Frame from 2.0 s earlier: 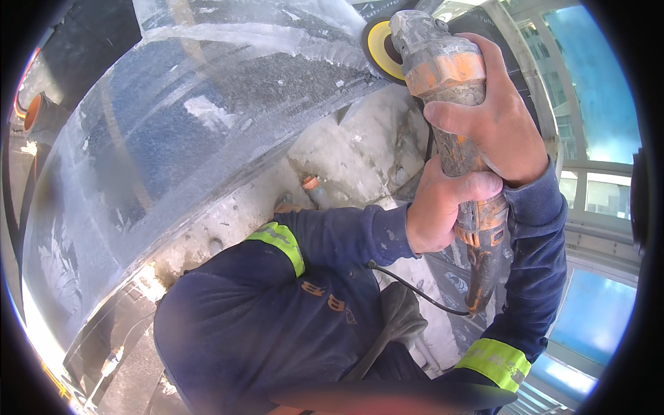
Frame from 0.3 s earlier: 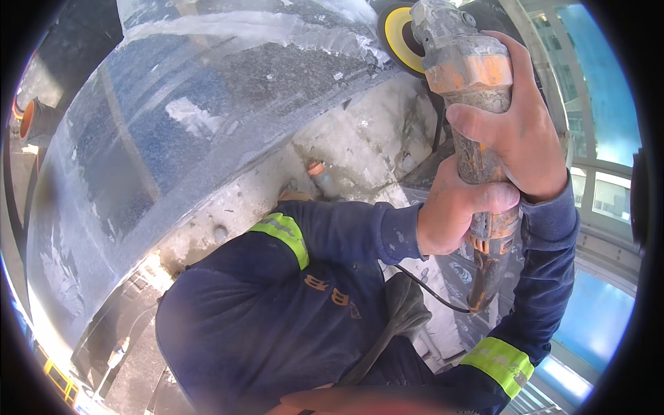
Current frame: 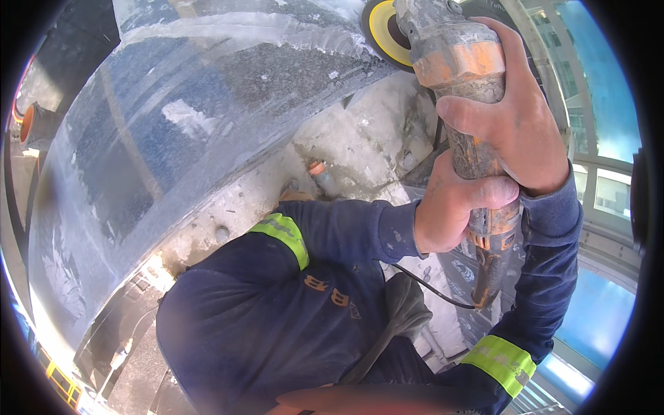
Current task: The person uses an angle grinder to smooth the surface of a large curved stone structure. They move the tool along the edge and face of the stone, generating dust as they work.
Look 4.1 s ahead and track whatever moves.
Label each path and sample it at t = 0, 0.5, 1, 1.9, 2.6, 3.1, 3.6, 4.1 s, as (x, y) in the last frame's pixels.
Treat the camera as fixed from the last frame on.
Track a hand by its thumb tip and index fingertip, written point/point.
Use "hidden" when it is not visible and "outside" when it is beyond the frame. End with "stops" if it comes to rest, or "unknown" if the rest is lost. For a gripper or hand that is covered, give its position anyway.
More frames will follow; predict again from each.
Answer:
orange and grey angle grinder: (469, 109) (466, 109) (476, 104) (477, 126) (468, 116) (468, 125) (456, 132) (400, 153)
left hand: (506, 199)/(513, 159) (508, 185)/(514, 157) (511, 189)/(517, 156) (510, 207)/(515, 164) (501, 215)/(508, 164) (499, 225)/(505, 172) (487, 242)/(496, 180) (455, 272)/(479, 182)
right hand: (445, 117)/(464, 27) (451, 105)/(468, 22) (457, 111)/(475, 33) (460, 122)/(482, 43) (447, 126)/(469, 34) (447, 128)/(475, 40) (433, 142)/(467, 43) (390, 184)/(422, 40)

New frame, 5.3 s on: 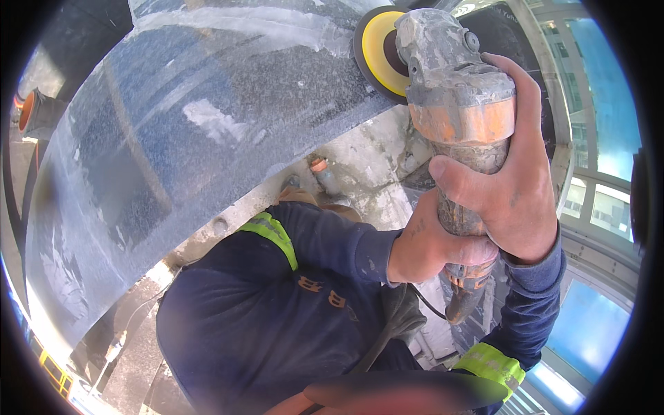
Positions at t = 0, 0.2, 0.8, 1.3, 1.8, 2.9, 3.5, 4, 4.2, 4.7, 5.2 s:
orange and grey angle grinder: (467, 145) (480, 130) (491, 131) (492, 153) (500, 147) (489, 117) (485, 104) (488, 106) (490, 112) (495, 123) (496, 116)
left hand: (495, 245)/(504, 189) (496, 234)/(507, 186) (513, 212)/(518, 180) (521, 235)/(526, 205) (521, 234)/(529, 204) (512, 193)/(517, 160) (519, 185)/(522, 145) (524, 192)/(524, 151) stops
right hand: (449, 151)/(489, 58) (458, 134)/(495, 56) (474, 133)/(499, 57) (476, 140)/(505, 75) (479, 146)/(505, 64) (472, 121)/(497, 42) (470, 106)/(491, 26) (472, 112)/(487, 30) (476, 105)/(494, 28) (482, 115)/(502, 41) (483, 112)/(504, 40)

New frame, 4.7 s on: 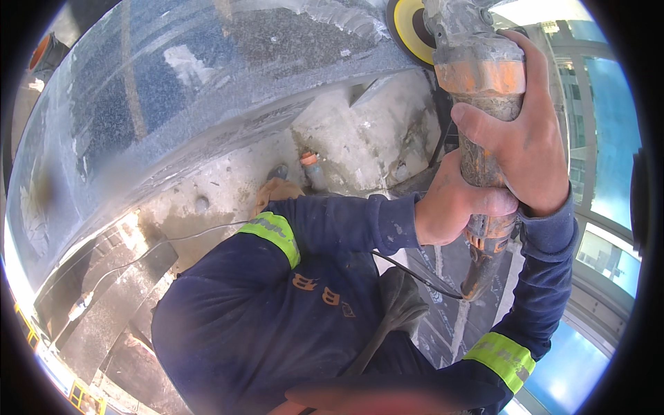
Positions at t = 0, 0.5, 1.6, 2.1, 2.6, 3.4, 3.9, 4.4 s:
orange and grey angle grinder: (485, 114) (486, 108) (471, 95) (468, 91) (480, 102) (509, 147) (500, 158) (502, 149)
left hand: (510, 200)/(517, 152) (511, 195)/(519, 152) (501, 187)/(508, 145) (496, 181)/(504, 143) (499, 186)/(510, 154) (528, 240)/(533, 207) (518, 262)/(526, 225) (519, 256)/(528, 215)
right hand: (469, 102)/(500, 34) (472, 100)/(502, 34) (456, 94)/(464, 31) (450, 82)/(480, 11) (456, 95)/(491, 30) (494, 133)/(529, 76) (484, 147)/(527, 91) (483, 134)/(527, 83)

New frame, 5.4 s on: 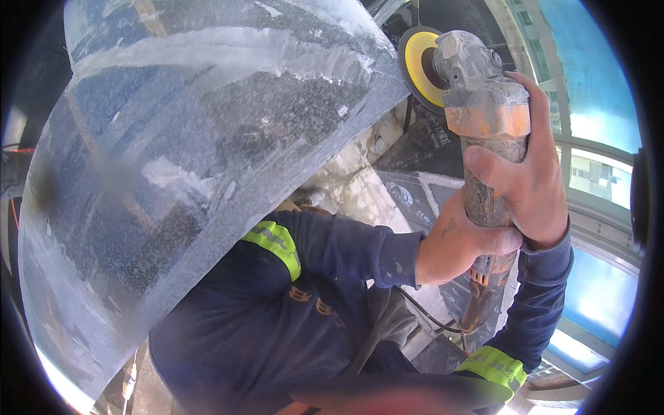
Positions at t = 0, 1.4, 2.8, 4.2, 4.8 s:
orange and grey angle grinder: (491, 150) (487, 159) (505, 154) (497, 174) (487, 175)
left hand: (514, 237)/(518, 202) (501, 253)/(506, 193) (514, 241)/(521, 191) (516, 254)/(514, 212) (508, 259)/(504, 208)
right hand: (475, 150)/(508, 78) (466, 160)/(509, 87) (491, 143)/(528, 85) (492, 159)/(514, 106) (476, 170)/(503, 107)

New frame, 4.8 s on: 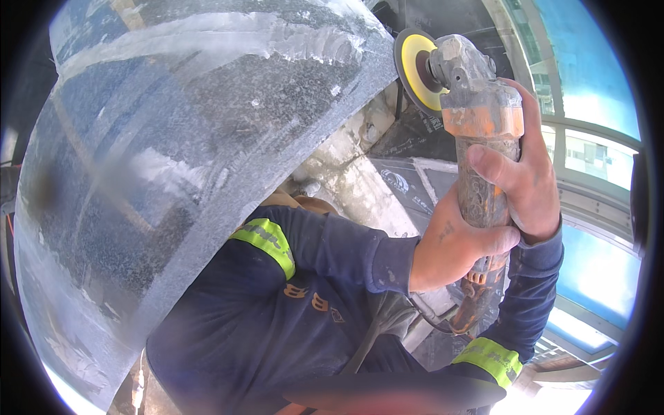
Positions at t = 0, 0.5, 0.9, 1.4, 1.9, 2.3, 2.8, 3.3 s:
orange and grey angle grinder: (485, 156) (493, 179) (484, 184) (488, 173) (453, 141) (365, 128) (310, 139) (305, 135)
left hand: (511, 241)/(503, 189) (514, 262)/(506, 210) (506, 268)/(500, 211) (509, 258)/(506, 200) (444, 190)/(442, 152) (344, 199)/(327, 140) (288, 214)/(272, 161) (285, 209)/(269, 151)
right hand: (473, 150)/(496, 86) (489, 175)/(506, 110) (474, 182)/(501, 111) (486, 170)/(507, 110) (470, 127)/(480, 109) (353, 144)/(393, 117) (296, 170)/(345, 125) (286, 166)/(346, 120)

